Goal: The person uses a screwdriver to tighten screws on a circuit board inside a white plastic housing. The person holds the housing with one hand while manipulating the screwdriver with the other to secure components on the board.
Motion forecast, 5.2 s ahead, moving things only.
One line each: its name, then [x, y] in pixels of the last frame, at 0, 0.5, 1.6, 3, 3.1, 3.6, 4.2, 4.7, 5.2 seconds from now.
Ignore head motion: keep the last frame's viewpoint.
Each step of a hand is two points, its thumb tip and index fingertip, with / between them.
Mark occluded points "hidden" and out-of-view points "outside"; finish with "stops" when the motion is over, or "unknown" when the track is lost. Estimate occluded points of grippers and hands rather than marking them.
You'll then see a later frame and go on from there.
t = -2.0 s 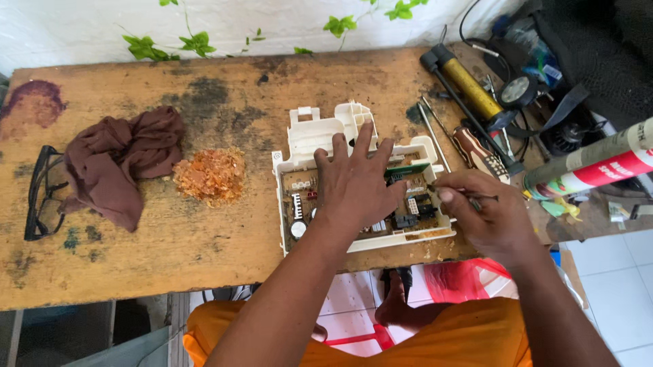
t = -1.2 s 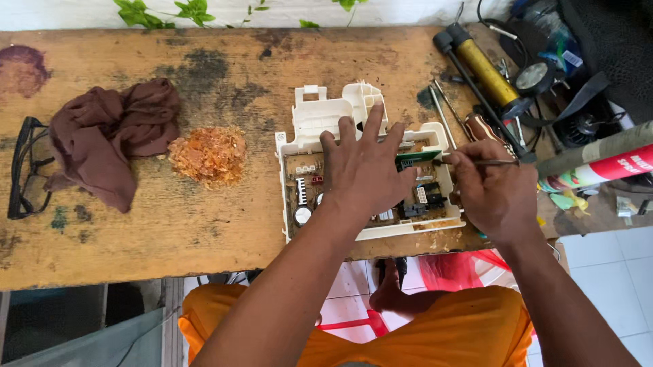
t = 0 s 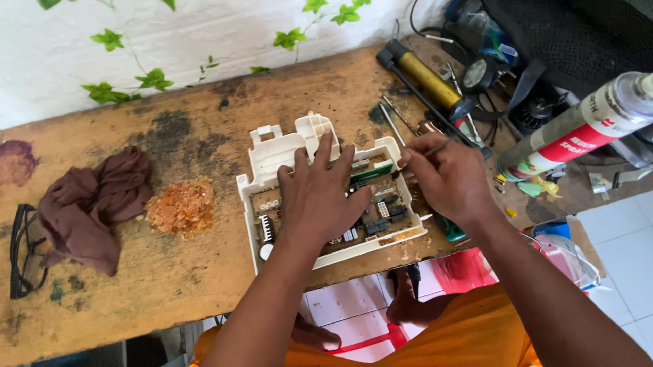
thin metal screwdriver tool: [423, 157] [420, 167] [412, 166] [431, 144] [430, 142] [419, 169] [415, 154] [423, 171] [424, 171]
left hand: [371, 193]/[350, 150] [368, 191]/[349, 150] [368, 187]/[352, 147] [370, 187]/[349, 148] [370, 186]/[349, 147] [371, 189]/[351, 146] [368, 188]/[349, 147] [374, 189]/[346, 145] [255, 202]/[224, 172]
right hand: [403, 152]/[403, 150] [401, 161]/[396, 164] [396, 167]/[382, 156] [410, 145]/[407, 148] [414, 142]/[411, 143] [395, 170]/[400, 165] [397, 155]/[401, 158] [406, 174]/[401, 168] [411, 175]/[404, 170]

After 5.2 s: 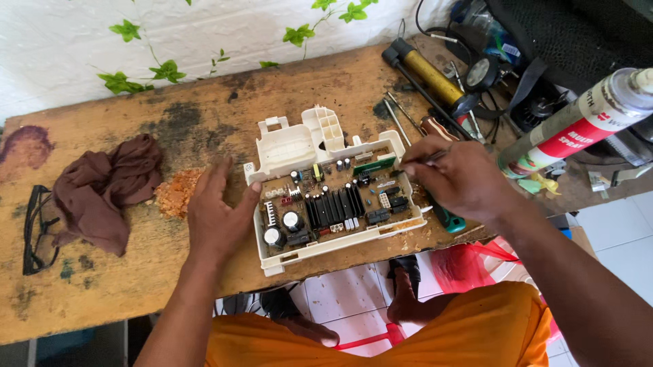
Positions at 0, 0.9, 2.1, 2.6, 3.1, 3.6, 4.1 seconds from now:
white plastic housing with circuit board: [333, 196] [333, 196] [330, 196] [331, 199] [331, 188] [323, 179] [322, 178]
thin metal screwdriver tool: [423, 162] [423, 173] [450, 206] [435, 220] [447, 210] [437, 216] [455, 221]
left hand: [259, 189]/[230, 160] [251, 192]/[242, 160] [248, 187]/[242, 172] [260, 181]/[257, 194] [256, 168]/[251, 161] [245, 164]/[238, 152] [238, 166]/[234, 151]
right hand: [410, 165]/[404, 161] [406, 175]/[406, 171] [440, 207]/[435, 206] [420, 219]/[418, 210] [429, 211]/[429, 202] [415, 216]/[418, 210] [432, 211]/[426, 213]

